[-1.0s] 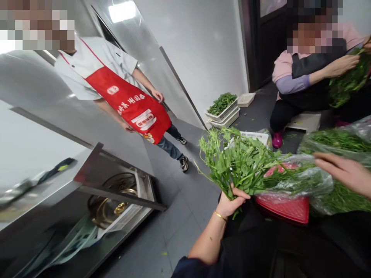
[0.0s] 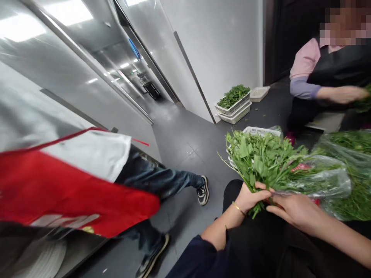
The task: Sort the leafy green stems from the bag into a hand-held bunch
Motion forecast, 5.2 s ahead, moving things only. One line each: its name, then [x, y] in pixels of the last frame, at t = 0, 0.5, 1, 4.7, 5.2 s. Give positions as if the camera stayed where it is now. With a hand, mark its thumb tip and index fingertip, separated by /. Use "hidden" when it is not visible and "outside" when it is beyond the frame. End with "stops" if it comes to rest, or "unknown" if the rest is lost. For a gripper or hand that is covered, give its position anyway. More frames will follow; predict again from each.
left hand: [273, 195]/[273, 194] [276, 215]/[276, 211] [274, 218]/[273, 213] [268, 197]/[259, 196] [266, 202]/[258, 198]
right hand: [267, 205]/[272, 211] [299, 159]/[288, 153] [289, 163]/[281, 160] unknown

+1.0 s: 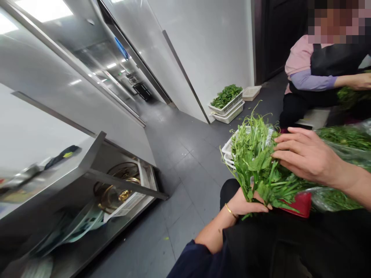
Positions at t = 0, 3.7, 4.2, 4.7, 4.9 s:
left hand: [270, 215]/[269, 210] [263, 194]/[255, 194] [262, 199]/[254, 196] [280, 204]/[267, 200] [278, 202]/[269, 196]

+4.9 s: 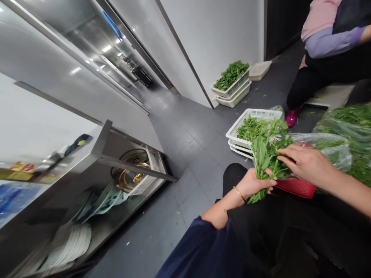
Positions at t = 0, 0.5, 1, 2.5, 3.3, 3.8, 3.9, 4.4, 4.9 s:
bunch of leafy green stems: [265, 158] [268, 154] [265, 148] [283, 128] [286, 149] [287, 152] [284, 151] [286, 151] [274, 152]
left hand: [282, 186]/[273, 180] [280, 180]/[270, 177] [273, 171]/[271, 168] [273, 165]/[275, 150] [278, 186]/[271, 160] [293, 205]/[295, 185] [293, 206]/[293, 192] [297, 197]/[291, 193] [292, 185]/[284, 183]

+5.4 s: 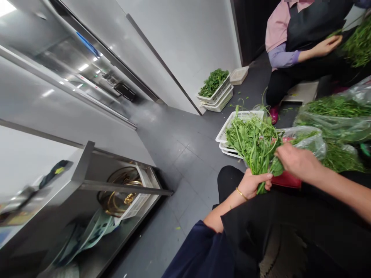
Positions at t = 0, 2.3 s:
left hand: [274, 177]/[269, 180] [269, 172]/[263, 171]
right hand: [279, 151]/[285, 155] [277, 140]/[276, 134]

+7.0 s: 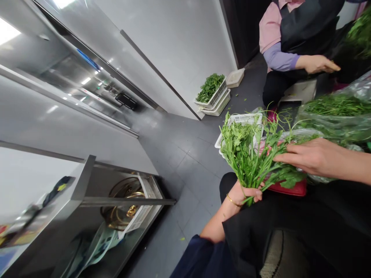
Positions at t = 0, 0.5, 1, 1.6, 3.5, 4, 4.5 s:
bunch of leafy green stems: [250, 161] [250, 161] [256, 162] stops
left hand: [263, 194]/[262, 187] [261, 193]/[260, 185] [262, 197]/[262, 189] [262, 201]/[262, 193] stops
right hand: [292, 157]/[278, 158] [292, 164]/[287, 165] unknown

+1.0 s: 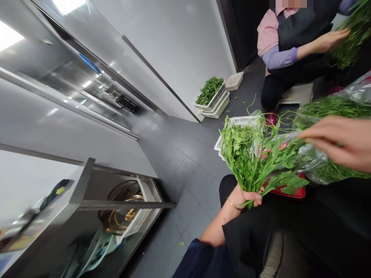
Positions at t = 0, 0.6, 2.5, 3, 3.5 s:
left hand: [261, 199]/[262, 191] [261, 203]/[261, 195] stops

